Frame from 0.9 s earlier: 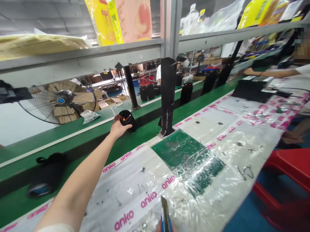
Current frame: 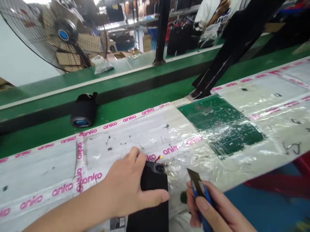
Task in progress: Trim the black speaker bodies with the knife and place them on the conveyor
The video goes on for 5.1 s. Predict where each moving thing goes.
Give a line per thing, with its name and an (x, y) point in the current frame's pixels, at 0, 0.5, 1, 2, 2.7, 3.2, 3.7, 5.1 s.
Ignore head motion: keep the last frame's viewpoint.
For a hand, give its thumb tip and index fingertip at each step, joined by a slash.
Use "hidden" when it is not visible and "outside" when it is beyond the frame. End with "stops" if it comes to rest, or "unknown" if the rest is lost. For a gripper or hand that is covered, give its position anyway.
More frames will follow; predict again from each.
blue utility knife: hidden (177, 189) (182, 192) (192, 199) (181, 207) (175, 200) (175, 199) hidden
black speaker body: (151, 197) (155, 191) (155, 187) (143, 189) (147, 199) (147, 195) (147, 194) (146, 204)
left hand: (168, 198)/(145, 173) (167, 203)/(157, 173) (165, 203)/(155, 176) (135, 184)/(150, 155) (162, 204)/(160, 176) (159, 205)/(163, 176) (158, 204)/(163, 176) (161, 197)/(157, 177)

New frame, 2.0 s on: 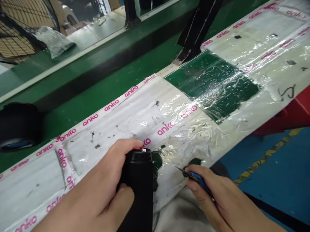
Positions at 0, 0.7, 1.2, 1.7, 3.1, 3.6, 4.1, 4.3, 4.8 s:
blue utility knife: (195, 178) (185, 188) (177, 182) (177, 182) hidden (186, 184) (221, 165) (215, 165) (189, 192)
black speaker body: (138, 190) (144, 201) (144, 194) (144, 193) (144, 206) (155, 200) (186, 192) (182, 195) (139, 209)
left hand: (128, 185)/(139, 146) (162, 200)/(156, 165) (159, 202)/(159, 165) (159, 199)/(159, 165) (161, 191)/(153, 167) (153, 202)/(146, 141) (167, 179)/(155, 146) (169, 184)/(155, 151) (154, 216)/(160, 176)
right hand: (190, 179)/(181, 175) (197, 188)/(181, 179) (189, 182)/(175, 174) (190, 184)/(175, 176) unknown

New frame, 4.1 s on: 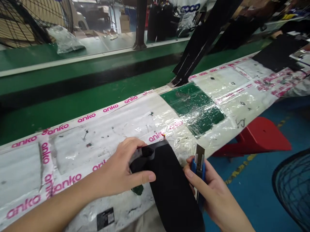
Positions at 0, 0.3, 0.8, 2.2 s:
blue utility knife: (199, 169) (194, 168) (173, 189) hidden
black speaker body: (170, 188) (168, 189) (129, 201) (133, 217)
left hand: (156, 176)/(148, 149) (158, 181)/(149, 151) (143, 208)/(151, 173) (150, 206)/(149, 179)
right hand: (186, 163)/(184, 160) (182, 169)/(181, 160) (176, 192)/(163, 178) unknown

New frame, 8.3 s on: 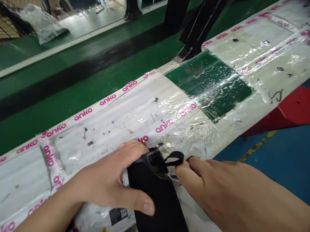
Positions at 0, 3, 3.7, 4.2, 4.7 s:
blue utility knife: (173, 175) hidden hidden (188, 181) (178, 182)
black speaker body: hidden hidden (159, 206) (154, 196) (154, 184)

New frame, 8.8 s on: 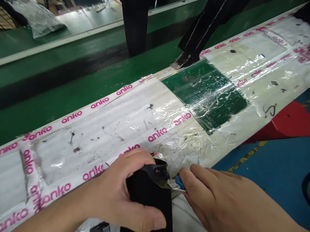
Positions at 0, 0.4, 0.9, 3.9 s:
blue utility knife: (177, 184) (201, 183) (221, 198) hidden
black speaker body: (149, 196) (150, 210) (168, 216) hidden
black speaker body: (136, 26) (136, 26) (136, 26) (124, 155)
left hand: (165, 231)/(157, 181) (170, 220)/(159, 180) (161, 227)/(146, 154) unknown
right hand: (205, 192)/(180, 183) (204, 183)/(196, 186) (195, 212)/(195, 180) unknown

